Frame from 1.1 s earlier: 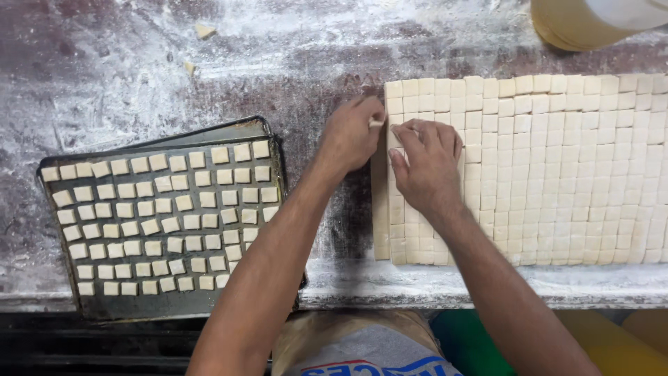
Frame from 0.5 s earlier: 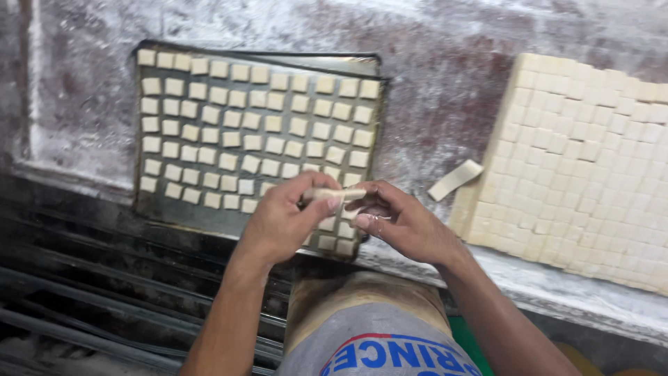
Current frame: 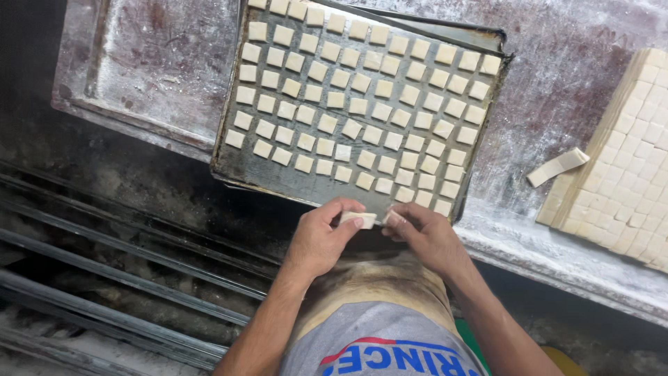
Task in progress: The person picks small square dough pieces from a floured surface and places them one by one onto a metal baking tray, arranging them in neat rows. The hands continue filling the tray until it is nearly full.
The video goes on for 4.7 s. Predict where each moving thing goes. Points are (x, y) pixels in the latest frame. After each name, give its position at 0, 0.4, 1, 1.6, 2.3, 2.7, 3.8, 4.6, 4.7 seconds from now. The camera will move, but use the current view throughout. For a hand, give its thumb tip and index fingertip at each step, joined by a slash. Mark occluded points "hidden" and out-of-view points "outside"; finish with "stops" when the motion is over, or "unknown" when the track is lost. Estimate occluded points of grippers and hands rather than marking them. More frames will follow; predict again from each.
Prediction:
short pale dough strip: (358, 219) (350, 203) hidden hidden hidden hidden hidden hidden hidden
pale dough strip: (557, 167) (557, 167) (557, 167) (557, 167) (547, 163) (456, 175) (342, 213) (304, 197) (310, 201)
long flour-dusted dough strip: hidden hidden hidden hidden hidden (484, 167) (421, 202) stops
left hand: (360, 223)/(362, 211) (352, 206)/(351, 194) (359, 204)/(361, 199) (376, 193)/(374, 187) (547, 168)/(530, 161) (445, 168)/(446, 161) (328, 193)/(326, 184) (293, 192)/(292, 187) (283, 183)/(279, 180)
right hand: (388, 216)/(384, 214) (374, 211)/(374, 209) (376, 211)/(383, 196) (396, 196)/(397, 182) (538, 175)/(534, 155) (491, 163)/(474, 153) (346, 216)/(343, 214) (305, 203)/(306, 192) (311, 206)/(312, 195)

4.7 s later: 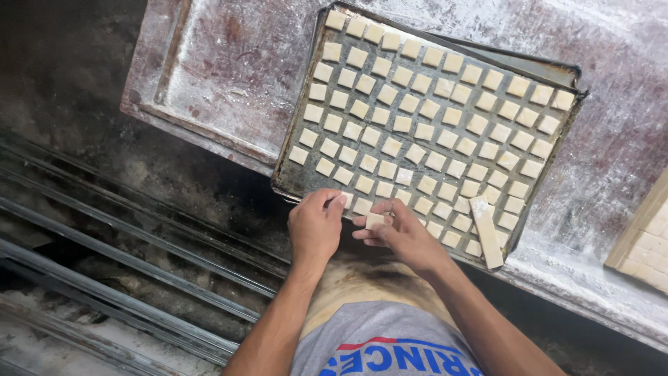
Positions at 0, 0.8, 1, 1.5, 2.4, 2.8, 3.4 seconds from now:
long flour-dusted dough strip: (487, 232) (487, 225) (493, 233) (514, 262) (320, 217) hidden hidden
left hand: (343, 198)/(337, 194) (415, 212)/(414, 211) (482, 217)/(492, 209) (497, 259)/(513, 249) (305, 186)/(306, 176) (297, 172)/(297, 165) (291, 178)/(277, 161)
right hand: (372, 225)/(370, 212) (478, 228)/(502, 220) (468, 227)/(482, 222) (490, 244)/(465, 248) (330, 215)/(327, 211) (324, 195)/(328, 186) (491, 231)/(487, 235)

